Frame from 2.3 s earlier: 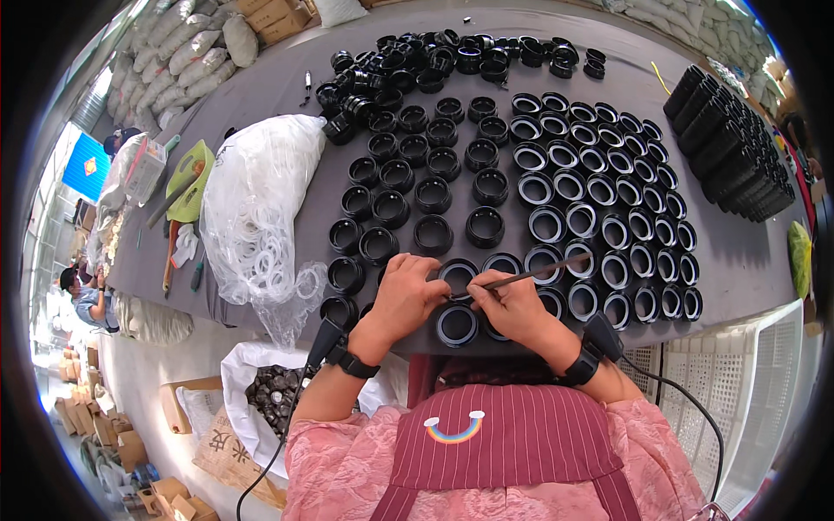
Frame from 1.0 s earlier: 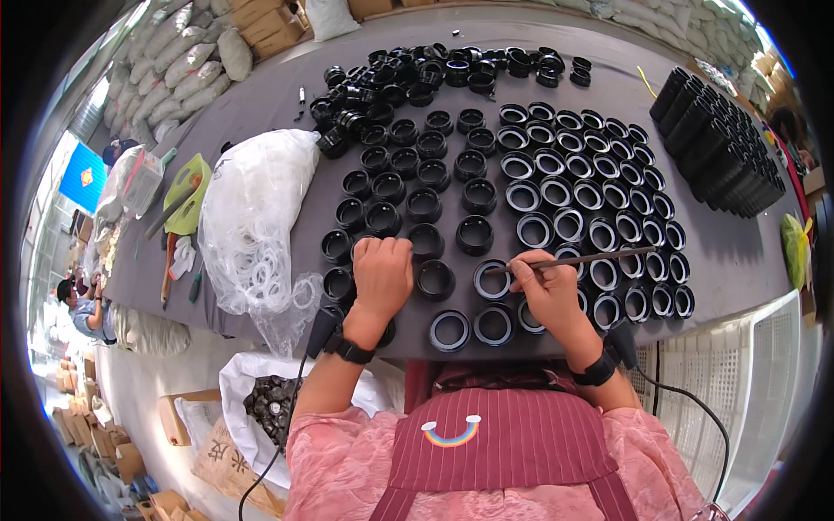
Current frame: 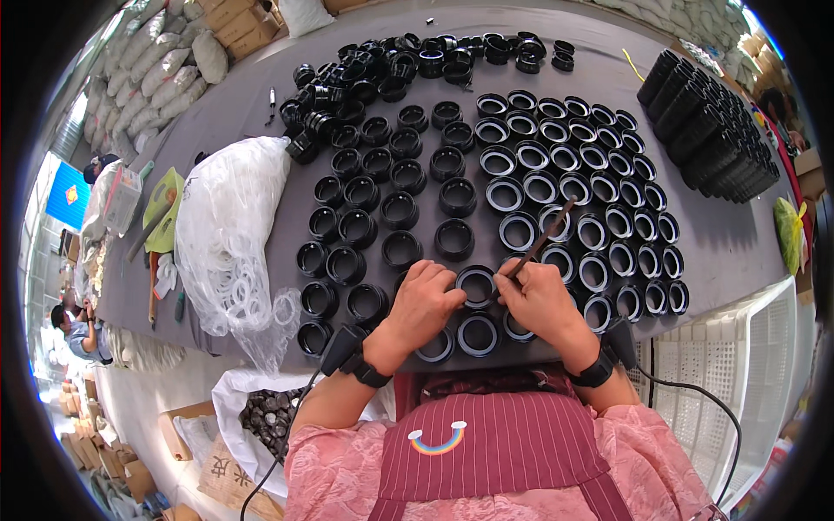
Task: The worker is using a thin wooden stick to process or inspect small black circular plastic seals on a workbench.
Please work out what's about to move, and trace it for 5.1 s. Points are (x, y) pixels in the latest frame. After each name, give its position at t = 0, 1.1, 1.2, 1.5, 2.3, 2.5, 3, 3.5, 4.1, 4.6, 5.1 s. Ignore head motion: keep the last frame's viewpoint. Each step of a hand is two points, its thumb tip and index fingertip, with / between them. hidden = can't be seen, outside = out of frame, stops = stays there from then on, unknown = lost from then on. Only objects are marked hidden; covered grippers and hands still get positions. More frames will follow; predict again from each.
thin wooden stick: (537, 244) (543, 274) (546, 280) (513, 318) (512, 285) (500, 279) (488, 287) (543, 287) (563, 320) (557, 324) (556, 332)
black plastic cap: (434, 343) (434, 343) (434, 343) (434, 340) (440, 334) (440, 335) (440, 329) (428, 335) (396, 326) stops
left hand: (458, 305)/(460, 298) (441, 275)/(437, 271) (439, 284)/(434, 279) (429, 370)/(425, 352) (438, 355)/(436, 348) (437, 352)/(435, 347) (441, 349)/(439, 345) (405, 329)/(415, 337) (451, 358)/(449, 346) (465, 356)/(468, 347) (466, 353)/(468, 347)
right hand: (500, 276)/(503, 278) (483, 287)/(485, 288) (480, 291)/(481, 293) (455, 339)/(455, 339) (467, 327)/(471, 330) (463, 319)/(469, 321) (449, 317)/(453, 321) (493, 294)/(486, 298) (505, 332)/(502, 332) (502, 329)/(503, 324) (496, 340)/(494, 333)

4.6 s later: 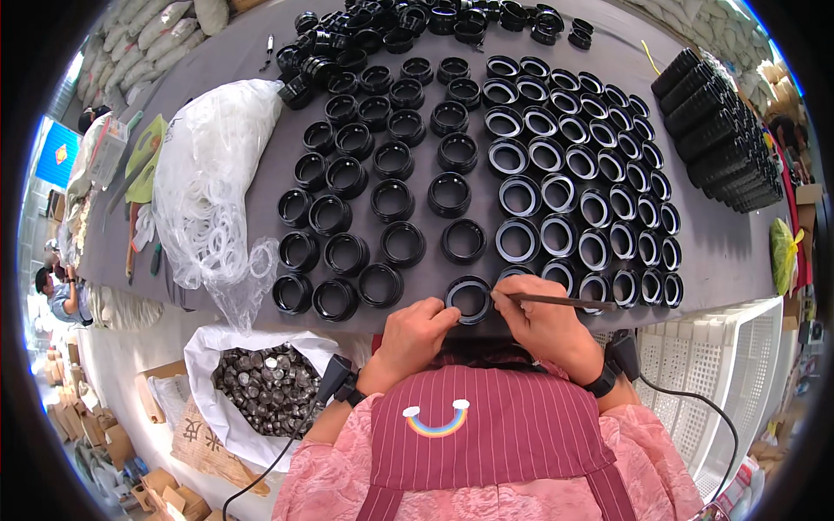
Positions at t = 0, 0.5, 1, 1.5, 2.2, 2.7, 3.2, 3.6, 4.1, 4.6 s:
thin wooden stick: (554, 300) (552, 307) (618, 312) (586, 310) (566, 314) (608, 317) (590, 309) (612, 315) (624, 321) (646, 336)
black plastic cap: (468, 301) (467, 298) (456, 287) stops
left hand: (452, 323)/(455, 314) (453, 321)/(455, 314) (440, 302)/(428, 278) (491, 318)/(497, 304) (490, 314)/(500, 304) (480, 295)/(480, 285) (477, 255)/(482, 223) (473, 208)/(475, 176) (451, 134)/(450, 116) (456, 121)/(450, 93)
right hand: (495, 298)/(497, 293) (488, 309)/(487, 301) (565, 297)/(560, 292) (529, 308)/(530, 303) (517, 294)/(519, 289) (552, 310)/(549, 308) (537, 305)/(536, 302) (559, 309)/(556, 303) (577, 305)/(573, 302) (593, 316)/(593, 309)

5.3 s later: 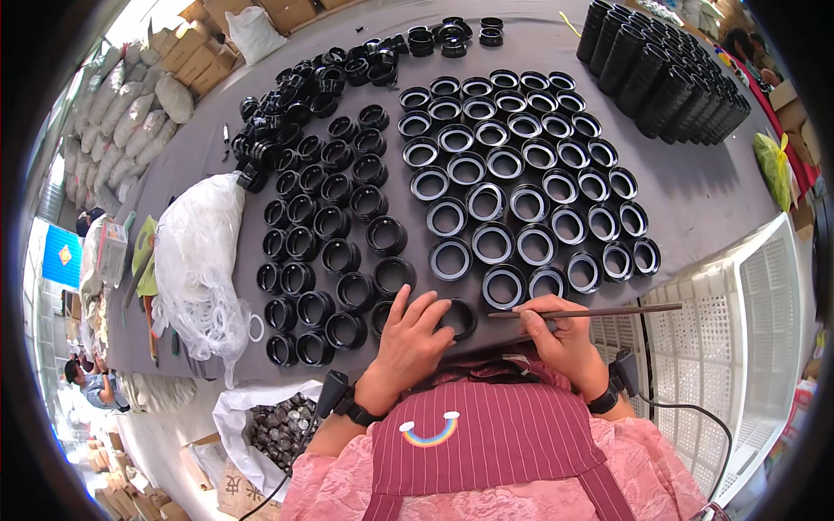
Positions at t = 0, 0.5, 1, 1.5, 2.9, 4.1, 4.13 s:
thin wooden stick: (586, 311) (579, 305) (567, 292) (607, 289) (514, 235) (555, 236) (555, 235)
black plastic cap: (455, 319) hidden hidden hidden (435, 318) stops
left hand: (447, 342)/(445, 335) (480, 318)/(486, 304) (483, 309)/(488, 301) (480, 308)/(487, 301) (435, 285)/(436, 276) (471, 264)/(474, 258) (470, 264)/(474, 259)
right hand: (523, 315)/(522, 310) (520, 303)/(520, 300) (522, 278)/(525, 275) (554, 276)/(546, 271) (469, 251)/(474, 251) (504, 247)/(505, 249) (506, 246)/(507, 248)

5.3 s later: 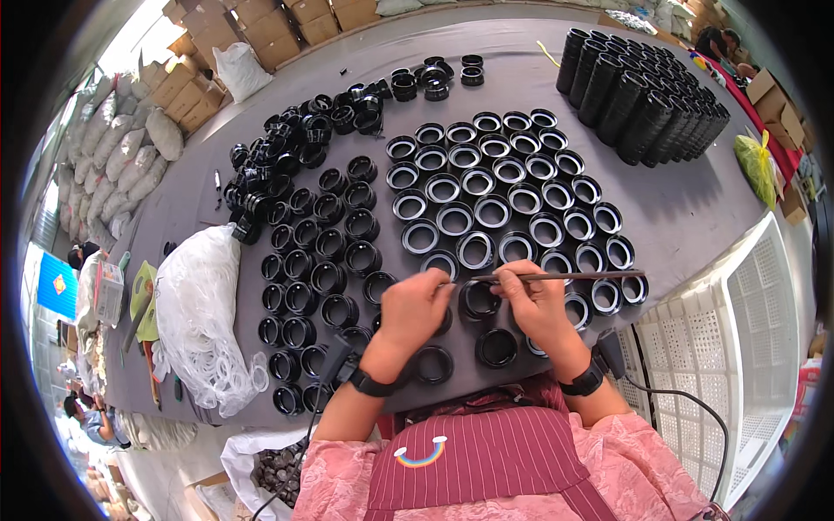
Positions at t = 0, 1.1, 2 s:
thin wooden stick: (547, 276) (489, 243) (536, 246)
left hand: (450, 287)/(445, 281) (426, 289)/(426, 287) (457, 276)/(461, 268)
right hand: (503, 273)/(498, 273) (443, 266)/(443, 267) (487, 256)/(485, 258)

